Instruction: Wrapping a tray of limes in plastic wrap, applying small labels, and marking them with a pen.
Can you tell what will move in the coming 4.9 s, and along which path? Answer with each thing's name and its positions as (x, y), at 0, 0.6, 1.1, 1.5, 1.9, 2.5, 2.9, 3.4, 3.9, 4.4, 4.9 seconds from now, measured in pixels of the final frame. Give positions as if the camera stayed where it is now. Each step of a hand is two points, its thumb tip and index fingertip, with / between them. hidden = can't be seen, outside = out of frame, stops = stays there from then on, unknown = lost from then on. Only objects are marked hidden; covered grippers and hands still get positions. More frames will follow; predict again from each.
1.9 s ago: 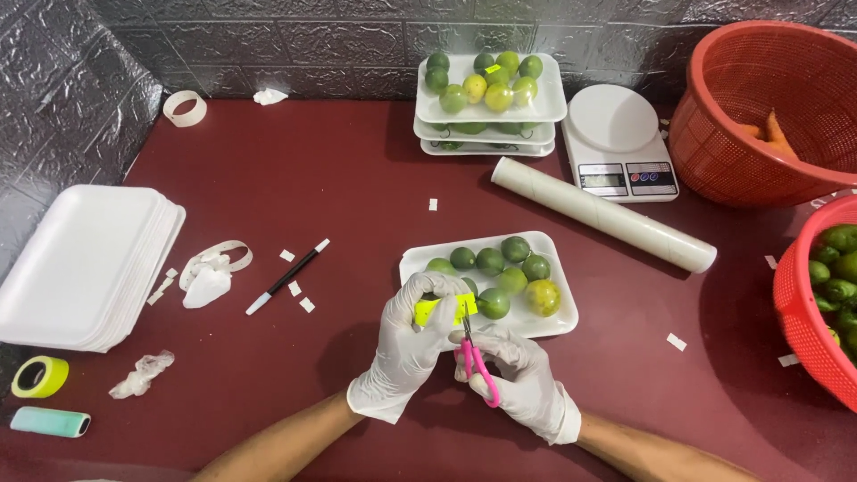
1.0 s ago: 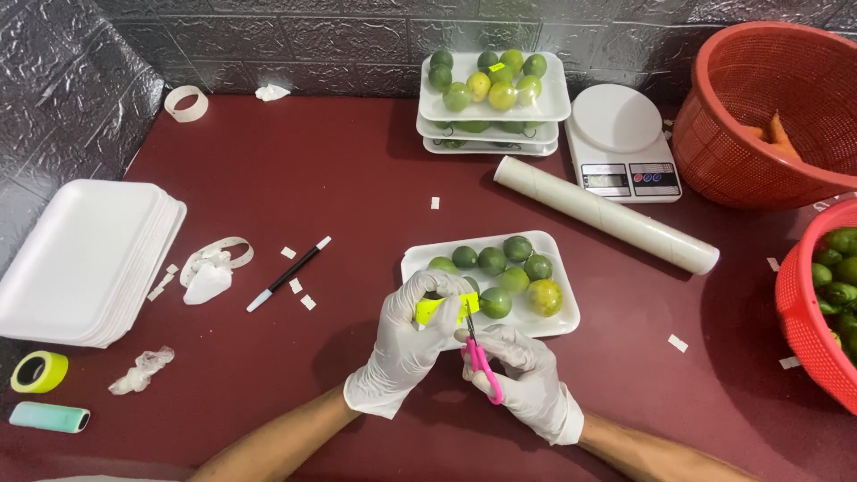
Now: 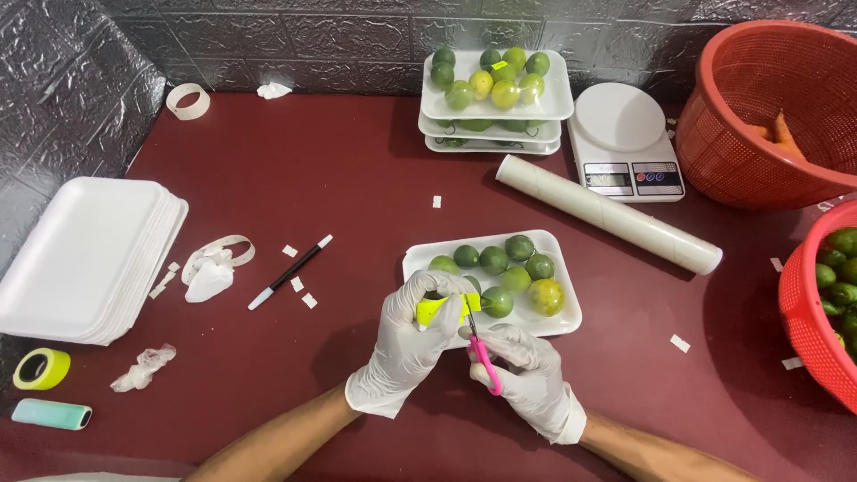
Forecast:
pink-handled scissors: (479, 349) (481, 348) (430, 389) (434, 403) (439, 385) stops
roll of yellow labels: (433, 308) (431, 308) (380, 234) (377, 238) (379, 236) (391, 249) stops
small yellow label: (473, 301) (471, 304) (403, 227) (399, 235) (406, 232) (438, 244) (502, 330) (503, 315) (505, 329) (510, 319) (504, 295)
left hand: (457, 298)/(457, 298) (458, 301)/(457, 302) (401, 231)/(392, 222) (393, 241)/(392, 230) (403, 239)/(396, 229) (438, 249)/(432, 238) (497, 325)/(494, 316) (499, 321)/(491, 318) (501, 332)/(498, 320) (501, 327)/(492, 313) (473, 275)/(498, 285)
right hand: (470, 368)/(470, 339) (470, 372)/(476, 337) (443, 401)/(446, 403) (455, 411)/(453, 405) (460, 398)/(494, 399) (491, 337)/(488, 349) (501, 335)/(506, 328) (500, 326)/(508, 326) (502, 332)/(507, 336) (508, 322)/(511, 329) (469, 401)/(472, 408)

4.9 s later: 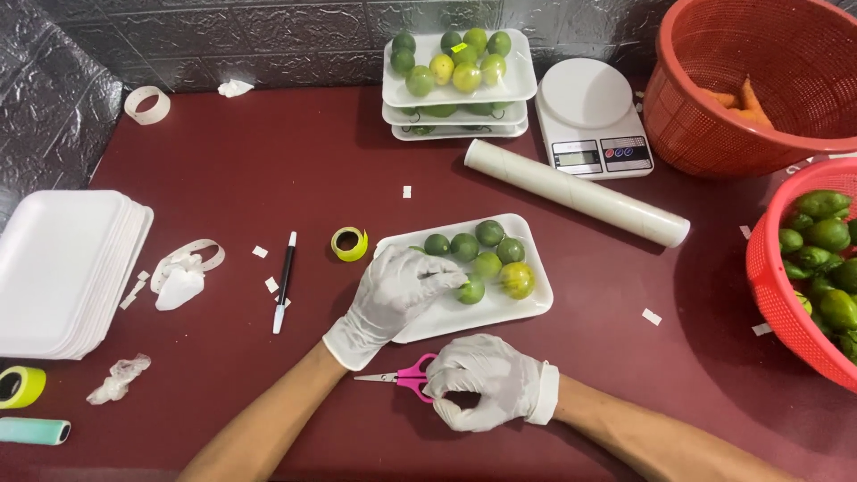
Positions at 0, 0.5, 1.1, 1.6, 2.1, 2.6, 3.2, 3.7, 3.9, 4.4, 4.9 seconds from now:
black pen with white end: (285, 281) (285, 281) (285, 281) (284, 290) (352, 308) (484, 343) (539, 288) (532, 296) (577, 275) (577, 261) (584, 245)
left hand: (439, 266)/(463, 275) (438, 273)/(471, 283) (398, 253)/(398, 247) (312, 252)/(286, 257) (400, 259)/(411, 248) (457, 342)/(478, 310) (384, 253)/(377, 204) (393, 244)/(375, 230) (379, 240)/(360, 224) (383, 229)/(392, 232) (398, 234)/(413, 226)
right hand: (437, 392)/(440, 399) (447, 385)/(427, 394) (470, 312)/(457, 280) (463, 308)/(460, 301) (451, 334)/(472, 252) (488, 339)/(461, 283) (521, 273)/(521, 265) (516, 269)/(510, 256) (567, 233)/(547, 225) (564, 227)/(549, 214) (571, 220)/(562, 205)

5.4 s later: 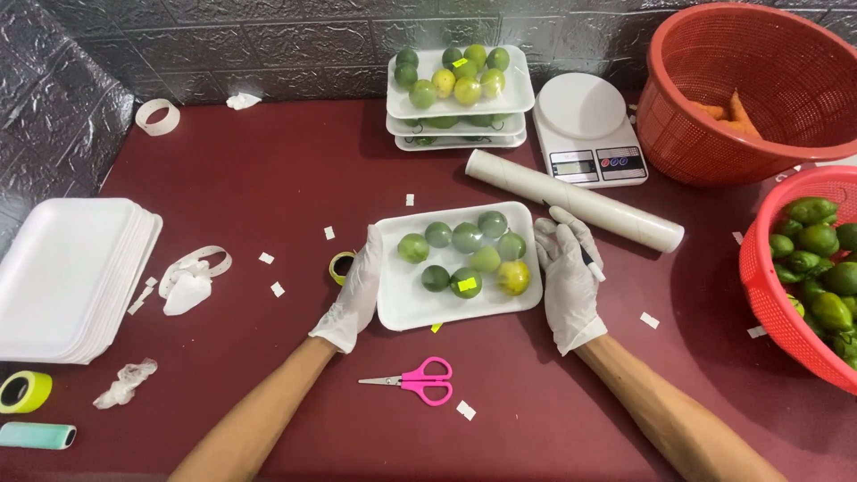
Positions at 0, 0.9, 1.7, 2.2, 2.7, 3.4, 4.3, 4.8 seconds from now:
wrapped white tray of limes: (458, 265) (442, 248) (441, 248) (442, 250) (445, 251) stops
black pen with white end: (578, 245) (518, 300) (535, 281) (530, 292) (531, 283) (538, 273) (529, 290) (532, 276)
small yellow label: (466, 284) (460, 262) (462, 265) (463, 265) (465, 266) stops
left hand: (389, 226)/(419, 224) (367, 226)/(407, 228) (408, 242)/(411, 226) (415, 244)/(416, 223) (420, 249)/(417, 231) (423, 251)/(421, 232) stops
right hand: (561, 226)/(553, 212) (469, 284)/(474, 271) (484, 270)/(483, 259) (473, 276)/(475, 264) (474, 278)/(479, 267) (484, 271)/(484, 262) (477, 275)/(479, 265) (477, 277)/(481, 269)

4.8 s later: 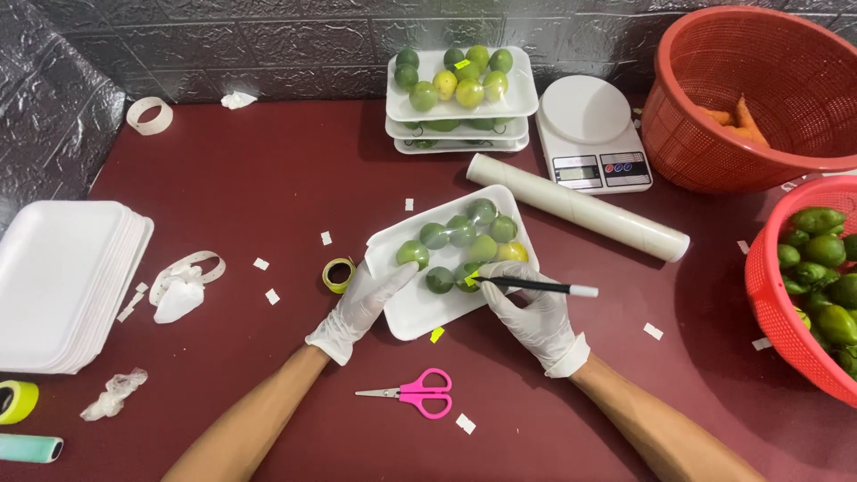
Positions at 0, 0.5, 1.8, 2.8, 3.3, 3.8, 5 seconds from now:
black pen with white end: (536, 285) (534, 286) (534, 285) (539, 281) (540, 278) (543, 277) (574, 269)
left hand: (426, 265)/(423, 242) (425, 264)/(422, 243) (427, 263)/(426, 242) (426, 266)/(423, 241) (424, 264)/(421, 242) (426, 262)/(423, 240) (383, 221)/(424, 236)
right hand: (479, 285)/(484, 278) (477, 286)/(483, 281) (476, 286)/(481, 281) (482, 280)/(487, 274) (486, 278)/(488, 271) (489, 276)/(493, 272) (552, 234)/(547, 219)

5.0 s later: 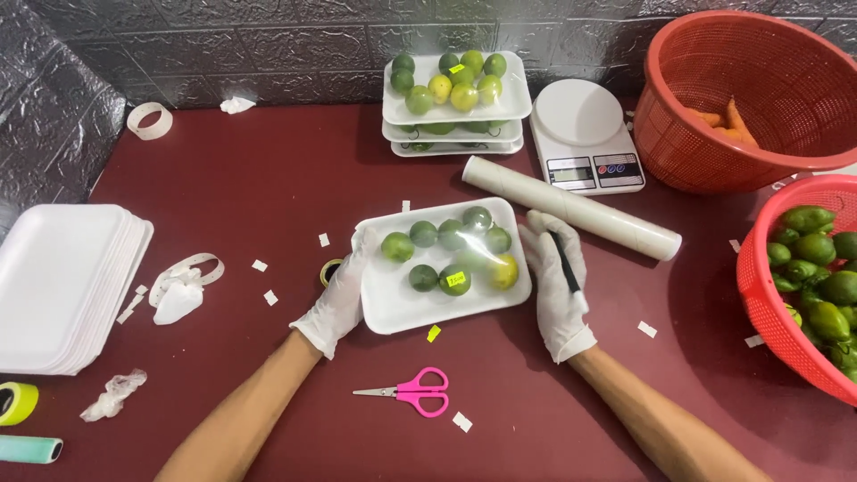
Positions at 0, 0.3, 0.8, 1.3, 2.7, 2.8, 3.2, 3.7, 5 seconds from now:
wrapped white tray of limes: (443, 265) (453, 278) (453, 294) (457, 291) (440, 115) (444, 85) (458, 67) (456, 62) (460, 68)
black pen with white end: (568, 269) (569, 258) (574, 265) (580, 264) (495, 282) (497, 288) (488, 282) (489, 280) (488, 268)
small yellow label: (455, 278) (458, 291) (460, 318) (461, 310) (436, 106) (446, 73) (462, 59) stops
left hand: (380, 222)/(421, 237) (374, 217)/(425, 235) (378, 243)/(401, 248) (392, 233)/(417, 243) (348, 115)/(359, 131) (361, 84)/(372, 94) (380, 50)/(394, 77) (380, 54)/(394, 71) (447, 303)/(444, 244)
right hand: (546, 234)/(541, 220) (545, 226)/(512, 219) (503, 233)/(492, 239) (507, 226)/(501, 234) (472, 284)/(465, 265) (488, 279)/(464, 265) (479, 284)/(465, 272) (484, 280)/(466, 272) (511, 251)/(500, 261)

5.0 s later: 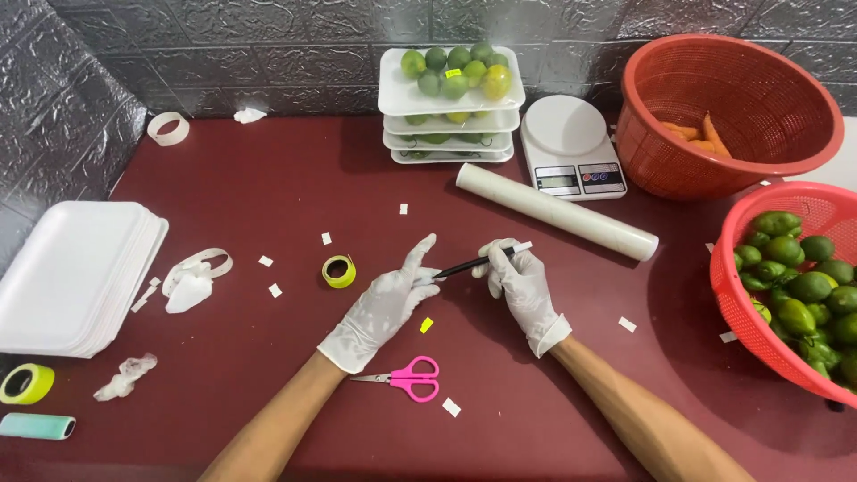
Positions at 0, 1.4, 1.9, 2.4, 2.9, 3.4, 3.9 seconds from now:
black pen with white end: (475, 262) (401, 257) (345, 209) stops
left hand: (435, 292)/(433, 237) (379, 263)/(378, 256) (343, 217)/(341, 194) (390, 102)/(391, 111) (389, 105)/(391, 112) (399, 103)/(395, 109) (372, 104)/(390, 106)
right hand: (495, 246)/(486, 256) (476, 261)/(481, 244) (466, 271)/(468, 259) (470, 271)/(470, 261) (471, 270)/(470, 261) (477, 271)/(474, 267) (476, 269)/(476, 267)

